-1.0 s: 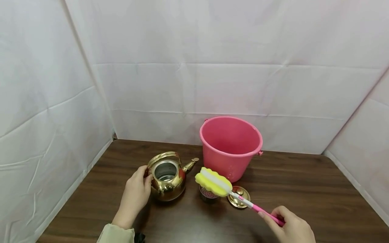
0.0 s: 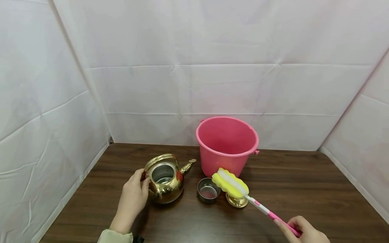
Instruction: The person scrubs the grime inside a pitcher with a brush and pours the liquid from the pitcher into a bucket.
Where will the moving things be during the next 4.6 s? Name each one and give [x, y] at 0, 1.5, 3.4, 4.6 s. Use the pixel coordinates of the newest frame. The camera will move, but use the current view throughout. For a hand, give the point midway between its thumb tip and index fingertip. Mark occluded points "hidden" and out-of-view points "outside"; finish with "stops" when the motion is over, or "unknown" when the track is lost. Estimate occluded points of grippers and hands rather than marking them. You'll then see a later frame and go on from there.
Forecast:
yellow sponge brush with pink handle: [252, 200] [283, 201] [274, 200] [270, 203]
right hand: [282, 219] [312, 225] [289, 224] [281, 233]

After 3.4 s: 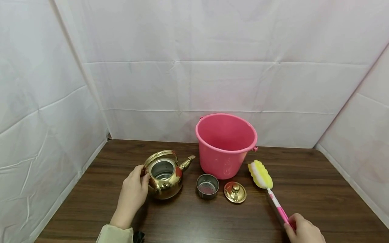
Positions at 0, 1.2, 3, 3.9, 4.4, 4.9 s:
right hand: [285, 219] [278, 228] [245, 199] [226, 192] [218, 187] [210, 182]

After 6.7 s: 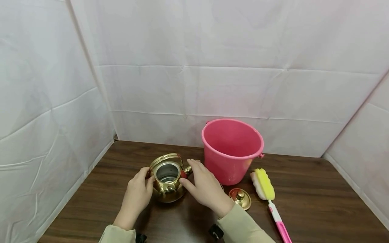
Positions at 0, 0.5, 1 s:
right hand: [186, 167] [183, 162] [181, 159]

